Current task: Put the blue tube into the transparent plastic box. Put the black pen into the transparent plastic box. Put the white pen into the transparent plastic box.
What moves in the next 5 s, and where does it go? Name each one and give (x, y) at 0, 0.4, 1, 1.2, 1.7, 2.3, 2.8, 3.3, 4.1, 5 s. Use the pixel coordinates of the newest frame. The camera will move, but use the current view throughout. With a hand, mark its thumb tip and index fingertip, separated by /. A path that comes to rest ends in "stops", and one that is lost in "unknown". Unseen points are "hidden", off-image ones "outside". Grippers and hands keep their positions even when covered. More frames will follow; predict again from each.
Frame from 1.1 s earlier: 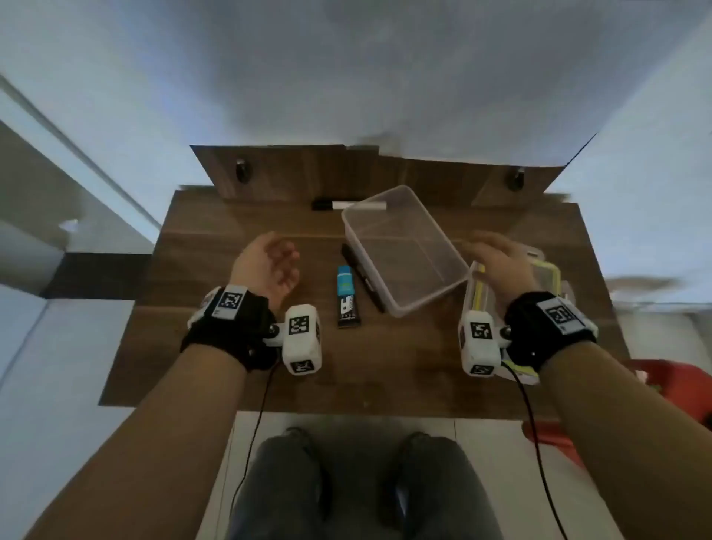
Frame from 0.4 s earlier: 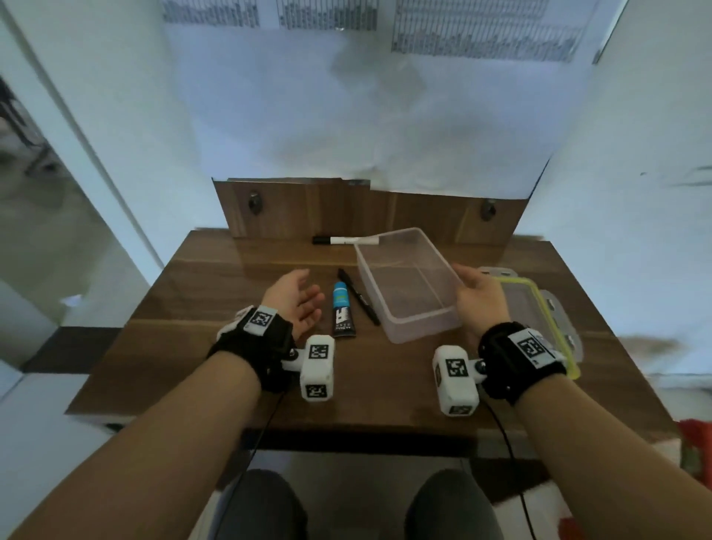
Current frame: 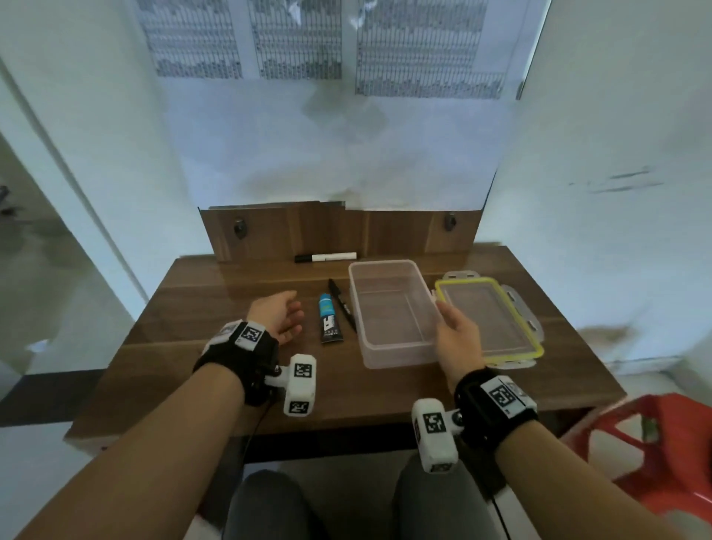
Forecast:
blue and black tube: (329, 318) (333, 310) (389, 303) (400, 317) (405, 323) stops
black pen: (343, 304) (343, 304) hidden hidden hidden (343, 296) (373, 282) (385, 309) (380, 322) (380, 322)
white pen with black cap: (326, 257) (326, 257) (326, 257) (326, 257) (326, 257) (326, 257) (326, 257) (326, 257) (331, 256) (397, 278)
left hand: (297, 289)/(299, 292) (345, 313)/(321, 304) (400, 288)/(403, 282) (412, 303)/(409, 297) (377, 263)/(381, 262) (356, 311)/(334, 320) (379, 284)/(364, 302) (386, 310)/(371, 309) (321, 264)/(325, 256) (392, 284)/(394, 293)
right hand: (431, 315)/(435, 296) (427, 324)/(433, 304) (427, 326)/(427, 311) stops

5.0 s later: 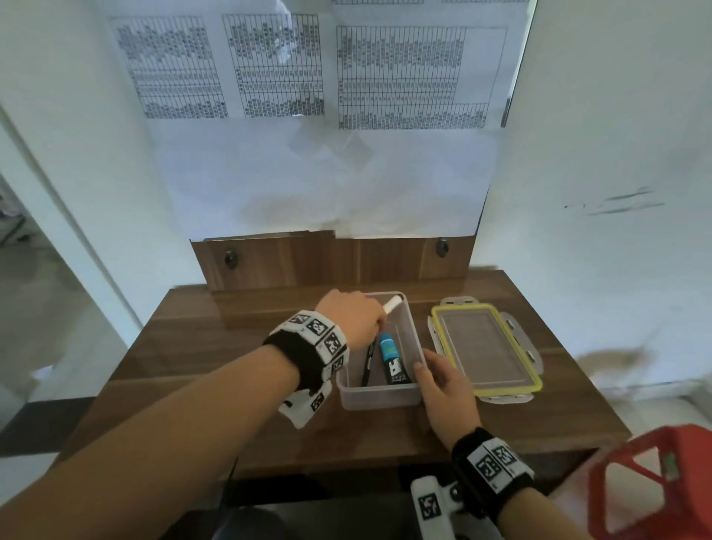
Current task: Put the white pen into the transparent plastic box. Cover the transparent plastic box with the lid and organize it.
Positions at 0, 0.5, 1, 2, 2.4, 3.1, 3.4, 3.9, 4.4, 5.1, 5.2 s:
transparent plastic box: (380, 352) (380, 352) (380, 352) (380, 352) (380, 352) (370, 356) (351, 343) (352, 341) (354, 340) (361, 341) (361, 341)
white pen with black cap: (385, 311) (367, 332) (351, 352) (351, 352) (351, 352) hidden hidden hidden hidden hidden hidden
clear lid with yellow rim: (485, 349) (485, 349) (485, 349) (469, 276) (379, 336) (374, 336) (352, 324) (352, 323) (354, 322) (361, 326) (361, 325)
left hand: (379, 318)/(381, 326) (369, 346)/(358, 349) (354, 331)/(356, 296) (342, 319)/(317, 295) (346, 297)/(337, 285) (333, 318)/(320, 306) (309, 331)/(295, 306) (305, 316)/(286, 303) (307, 315)/(294, 307) stops
right hand: (415, 362)/(412, 345) (415, 362)/(411, 345) (417, 359)/(413, 347) (510, 292)/(499, 293) (420, 363)/(409, 359) (435, 348)/(428, 361) (405, 307)/(407, 320) (401, 334)/(407, 307) (402, 337)/(408, 307) (410, 338)/(419, 313) (412, 338)/(420, 314)

